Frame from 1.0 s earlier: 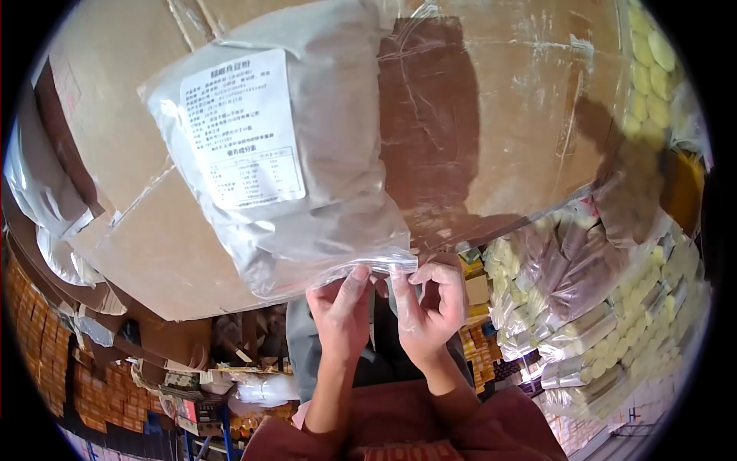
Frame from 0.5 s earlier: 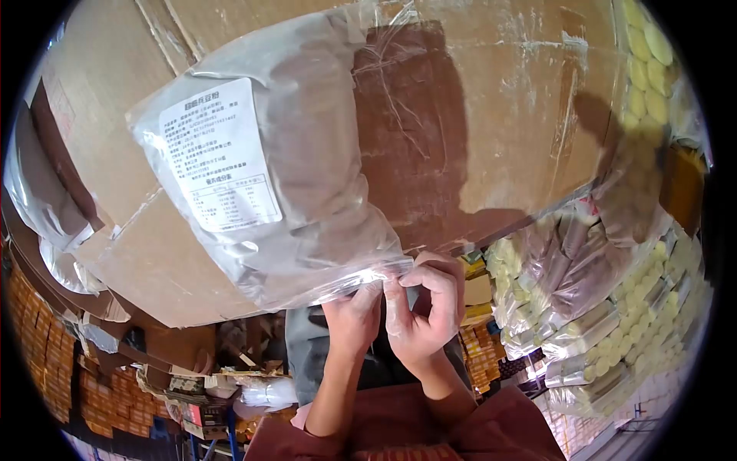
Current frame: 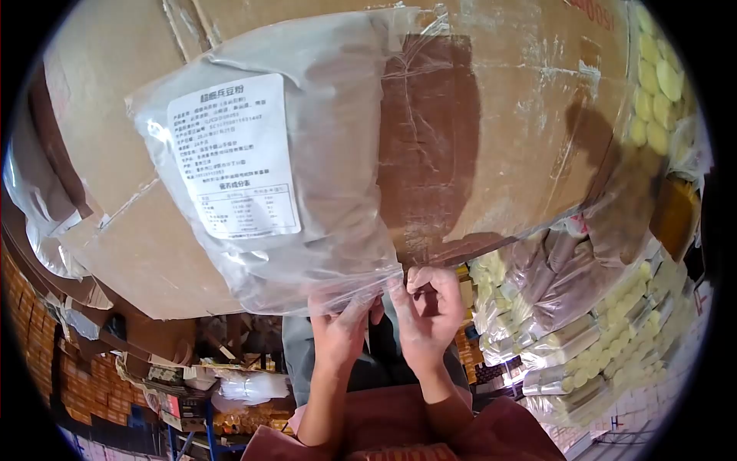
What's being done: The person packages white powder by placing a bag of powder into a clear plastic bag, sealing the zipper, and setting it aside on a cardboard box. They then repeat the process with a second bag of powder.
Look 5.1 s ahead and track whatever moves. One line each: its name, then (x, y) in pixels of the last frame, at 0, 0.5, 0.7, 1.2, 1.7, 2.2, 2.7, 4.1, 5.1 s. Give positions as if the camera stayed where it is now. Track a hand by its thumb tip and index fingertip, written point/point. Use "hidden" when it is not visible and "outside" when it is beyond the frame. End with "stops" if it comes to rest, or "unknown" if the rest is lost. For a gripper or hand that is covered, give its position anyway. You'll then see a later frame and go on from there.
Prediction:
labeled bag of white powder in a clear zip bag: (276, 167) (293, 161) (304, 164) (299, 158) (297, 163) (289, 172) (297, 176) (419, 148) (351, 133)
left hand: (369, 292)/(368, 277) (361, 292)/(363, 289) (360, 296)/(361, 292) (361, 302)/(358, 295) (383, 295)/(379, 282) (393, 294)/(386, 283) (382, 296)/(370, 277) (260, 313)/(270, 315) outside
right hand: (393, 285)/(412, 281) (380, 295)/(393, 299) (389, 303)/(398, 313) (381, 316)/(399, 304) (395, 290)/(396, 283) (402, 289)/(402, 287) (392, 300)/(398, 285) (404, 290)/(407, 281) outside/(467, 328)

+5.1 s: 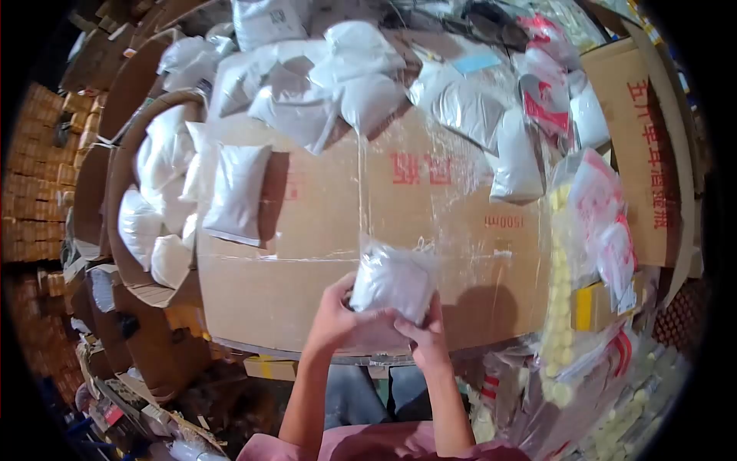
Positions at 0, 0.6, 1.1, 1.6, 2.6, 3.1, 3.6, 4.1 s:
labeled bag of white powder in a clear zip bag: (394, 286) (515, 365) (189, 223) (71, 226) hidden hidden hidden hidden
empty clear zip bag: hidden hidden hidden hidden (612, 212) (599, 208) (599, 212) (342, 410)
left hand: (392, 311)/(378, 283) (503, 445)/(499, 415) (60, 331)/(68, 304) (218, 397)/(228, 397) (322, 276)/(335, 267) (311, 394)/(307, 389) (314, 392)/(306, 375) (313, 377)/(332, 365)
right hand: (394, 324)/(418, 285) (419, 421)/(428, 373) (60, 333)/(66, 280) (355, 344)/(362, 333) (592, 279)/(594, 278) (609, 216)/(609, 214) (599, 213)/(595, 214) (338, 441)/(347, 435)

